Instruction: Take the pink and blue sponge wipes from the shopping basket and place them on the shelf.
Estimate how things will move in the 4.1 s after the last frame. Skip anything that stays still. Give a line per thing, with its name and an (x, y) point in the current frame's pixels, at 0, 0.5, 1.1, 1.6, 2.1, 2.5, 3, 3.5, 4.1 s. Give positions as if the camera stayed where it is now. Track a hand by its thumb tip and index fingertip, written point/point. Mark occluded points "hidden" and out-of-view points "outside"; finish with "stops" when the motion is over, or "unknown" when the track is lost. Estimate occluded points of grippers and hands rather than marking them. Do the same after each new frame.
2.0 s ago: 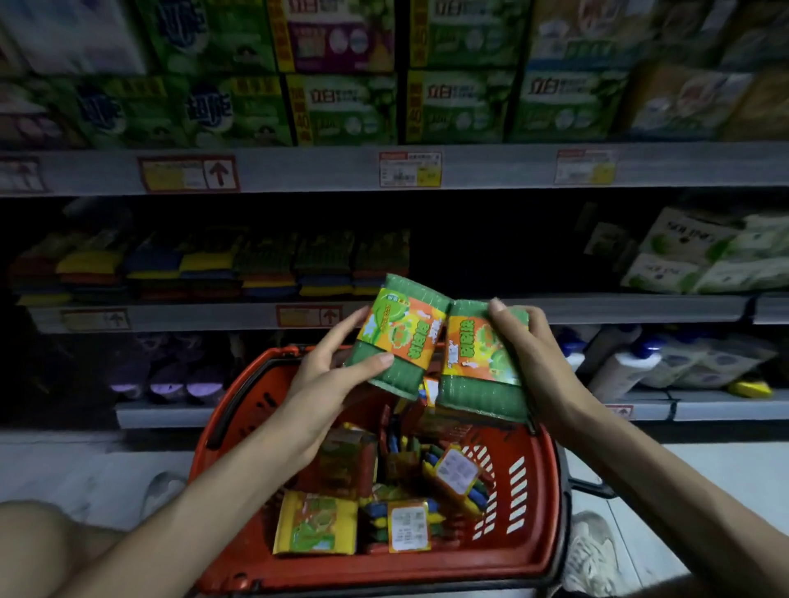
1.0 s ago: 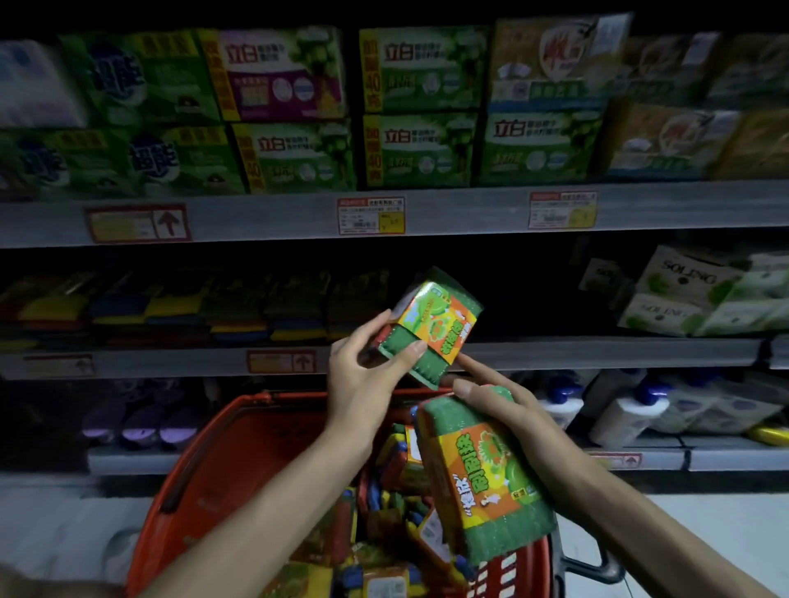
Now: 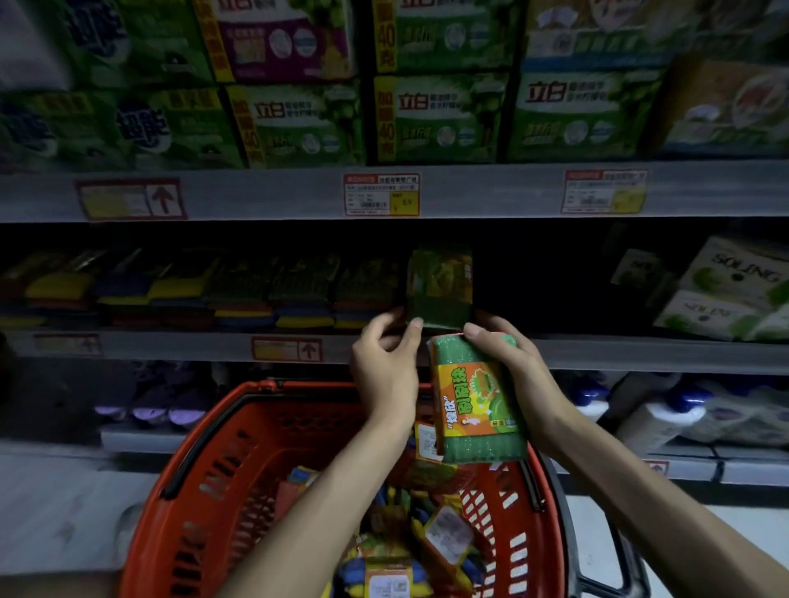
green-topped multicolor sponge pack: (477, 397) (473, 387) (472, 388) (469, 398) (470, 405) (482, 400) (461, 400) (483, 387) (502, 350)
left hand: (415, 316)/(398, 310) (393, 333)/(395, 307) (384, 336)/(392, 314) (382, 335)/(386, 313) (387, 333)/(389, 310) (434, 349)/(429, 331) (436, 362)/(429, 352) (445, 345)/(425, 339) (493, 349)/(452, 325)
right hand: (468, 338)/(471, 313) (452, 327)/(457, 329) (456, 327)/(458, 337) (450, 341)/(462, 319) (452, 346)/(465, 310) (475, 342)/(476, 305) (552, 323)/(497, 325) (506, 406)/(503, 358) (536, 361)/(529, 349)

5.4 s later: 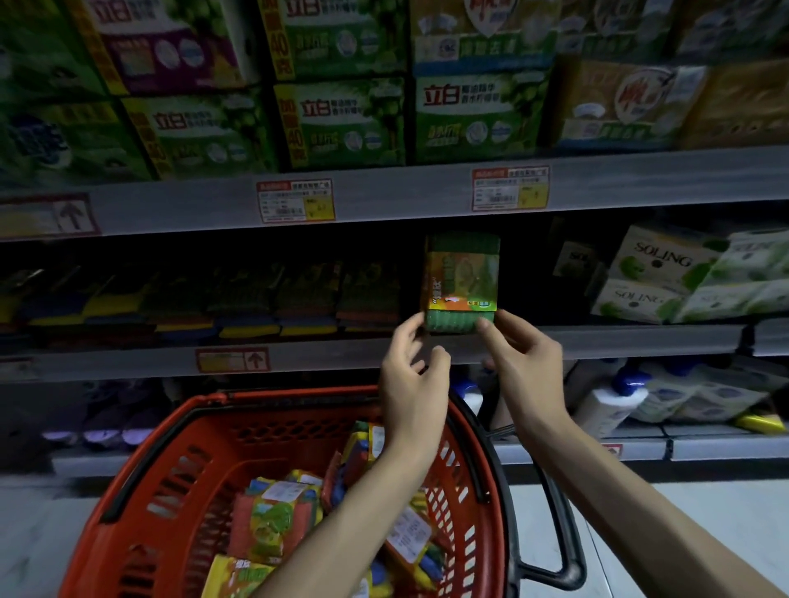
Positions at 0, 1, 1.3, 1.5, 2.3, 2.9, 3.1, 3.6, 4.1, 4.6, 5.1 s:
green-topped multicolor sponge pack: (461, 284) (437, 289) (436, 289) (434, 290) (434, 293) stops
green-topped sponge pack with yellow, blue and pink layers: (366, 449) (366, 449) (366, 449) (366, 449) (366, 449) (366, 449) (366, 449) (348, 470) (346, 474) (340, 454) (258, 495)
left hand: (440, 348)/(425, 311) (420, 331)/(400, 304) (414, 329)/(398, 306) (408, 334)/(398, 310) (386, 332)/(380, 312) (393, 366)/(400, 350) (373, 394)/(381, 374) (240, 478)/(255, 431) (222, 534)/(249, 488) (251, 484)/(260, 471) (247, 474)/(267, 471)
right hand: (480, 318)/(486, 303) (459, 339)/(455, 313) (456, 336)/(455, 307) (453, 335)/(451, 308) (455, 340)/(464, 301) (454, 352)/(473, 314) (438, 379)/(452, 334) (342, 489)/(350, 420) (351, 490)/(351, 419) (347, 498)/(358, 419) (298, 534)/(277, 481)

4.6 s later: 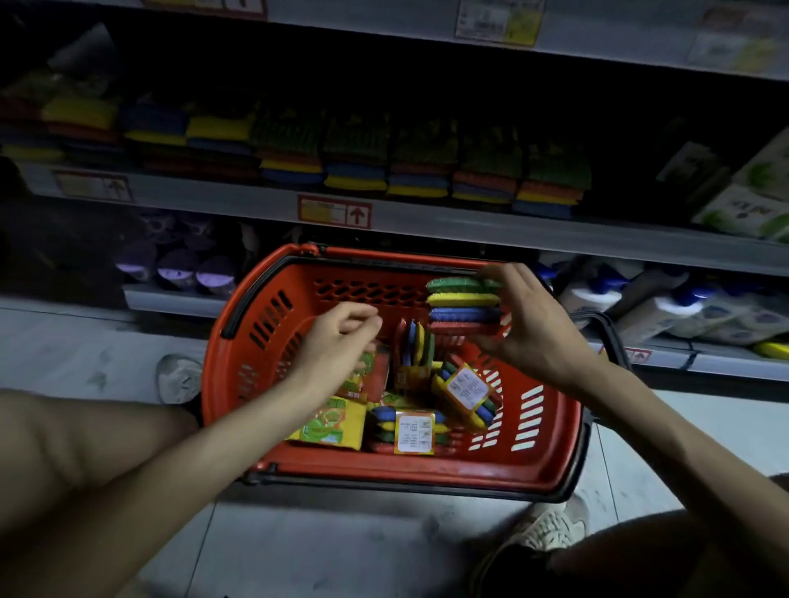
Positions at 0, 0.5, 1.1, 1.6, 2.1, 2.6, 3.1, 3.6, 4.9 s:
green-topped sponge pack with yellow, blue and pink layers: (464, 305) (393, 325) (316, 314) (287, 307) (297, 314) (323, 324) (327, 284) (393, 266) (498, 277)
green-topped multicolor sponge pack: (413, 355) (413, 355) (413, 355) (413, 355) (403, 355) (408, 366) (422, 313) (512, 317) (546, 365)
left hand: (377, 319)/(380, 311) (385, 306)/(387, 312) (319, 303)/(290, 281) (293, 297)/(263, 275) (300, 300)/(266, 276) (326, 314)/(294, 288) (328, 268)/(308, 250) (406, 258)/(340, 203) (474, 292)/(442, 258)
right hand: (467, 340)/(478, 278) (424, 362)/(415, 315) (410, 392)/(401, 347) (361, 391)/(373, 347) (397, 365)/(398, 332) (424, 373)/(382, 333) (427, 302)/(447, 288) (529, 276)/(538, 252) (548, 297)/(567, 235)

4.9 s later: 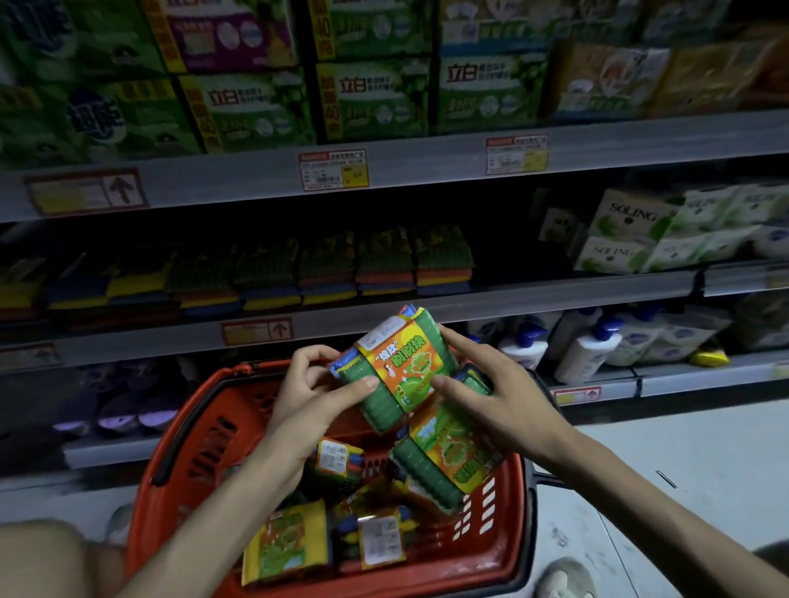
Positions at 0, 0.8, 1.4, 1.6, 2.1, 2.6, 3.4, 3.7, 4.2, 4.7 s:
green-topped sponge pack with yellow, blue and pink layers: (394, 367) (443, 301) (546, 246) (552, 251) (533, 237) (510, 238) stops
green-topped multicolor sponge pack: (451, 444) (491, 456) (598, 369) (613, 369) (572, 337) (556, 325) (563, 319) (566, 326) (580, 325) (610, 311)
left hand: (377, 386)/(346, 359) (420, 326)/(384, 318) (535, 262)/(495, 267) (535, 275)/(505, 276) (507, 282)/(498, 268) (484, 297)/(474, 272) (491, 272)/(475, 257) (500, 263)/(489, 254) (488, 272)/(486, 260) (584, 297)/(561, 291)
right hand: (436, 379)/(441, 318) (479, 382)/(477, 319) (613, 320)/(582, 286) (621, 318)/(588, 277) (567, 296)/(563, 252) (540, 283)/(548, 246) (552, 274)/(543, 253) (547, 280)/(540, 248) (567, 275)/(547, 241) (598, 255)/(587, 255)

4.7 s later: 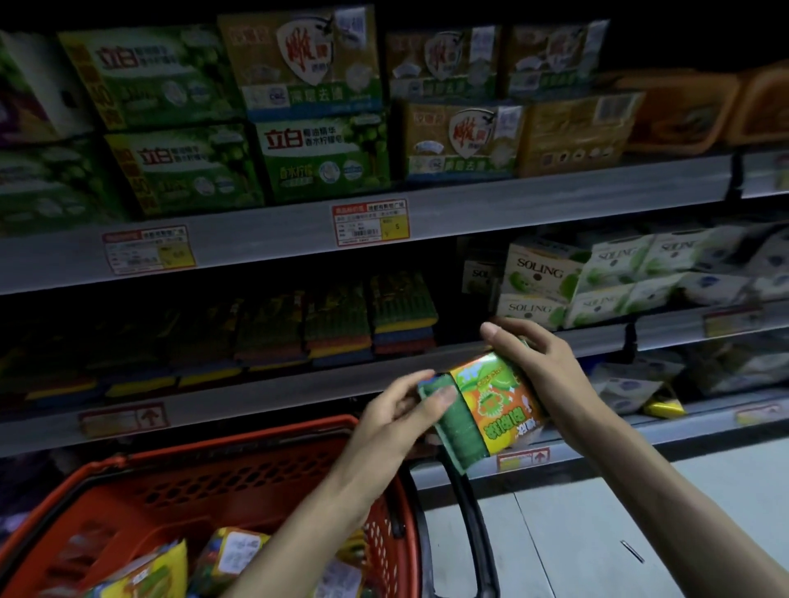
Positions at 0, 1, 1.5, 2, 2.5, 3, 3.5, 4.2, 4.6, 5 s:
green-topped multicolor sponge pack: (485, 407) (490, 301) (476, 290) (462, 293) (459, 296) stops
left hand: (456, 389)/(447, 372) (479, 336)/(452, 328) (463, 318)/(450, 329) (454, 344)/(436, 324) (451, 344)/(438, 327) (450, 345)/(434, 325) (453, 346)/(440, 325) (414, 360)/(415, 350) (392, 350)/(401, 362) (387, 348)/(391, 354)
right hand: (481, 330)/(483, 324) (510, 339)/(520, 309) (498, 318)/(511, 297) (493, 327)/(491, 298) (493, 323)/(489, 299) (487, 331)/(489, 308) (485, 335)/(484, 313) (450, 333)/(449, 337) (420, 348)/(417, 351) (409, 343)/(406, 349)

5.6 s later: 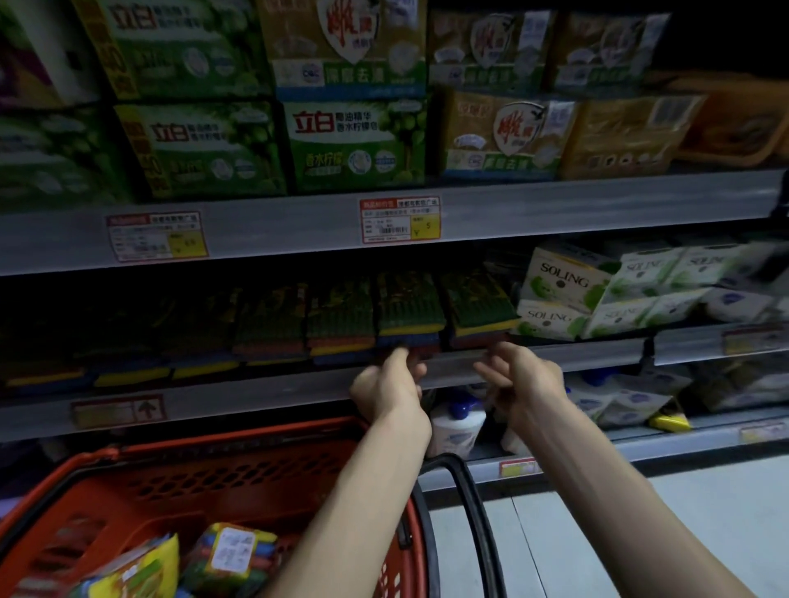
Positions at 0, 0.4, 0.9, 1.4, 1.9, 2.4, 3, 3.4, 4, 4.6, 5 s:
multicolor sponge pack with white label: hidden hidden hidden hidden hidden (337, 596) (337, 596) (337, 596) (306, 583) (177, 590) (152, 558)
left hand: (404, 351)/(401, 362) (405, 350)/(405, 363) (405, 350)/(407, 364) (403, 354)/(403, 367) (416, 365)/(418, 367) (386, 403)/(394, 404) outside outside outside outside/(115, 524) outside/(88, 535)
right hand: (492, 350)/(488, 355) (488, 343)/(484, 346) (480, 343)/(475, 350) (477, 339)/(473, 349) (479, 342)/(488, 344) (455, 369)/(460, 374) (234, 593)/(260, 546) outside/(278, 563) outside/(299, 533) outside/(160, 566) outside/(215, 525)

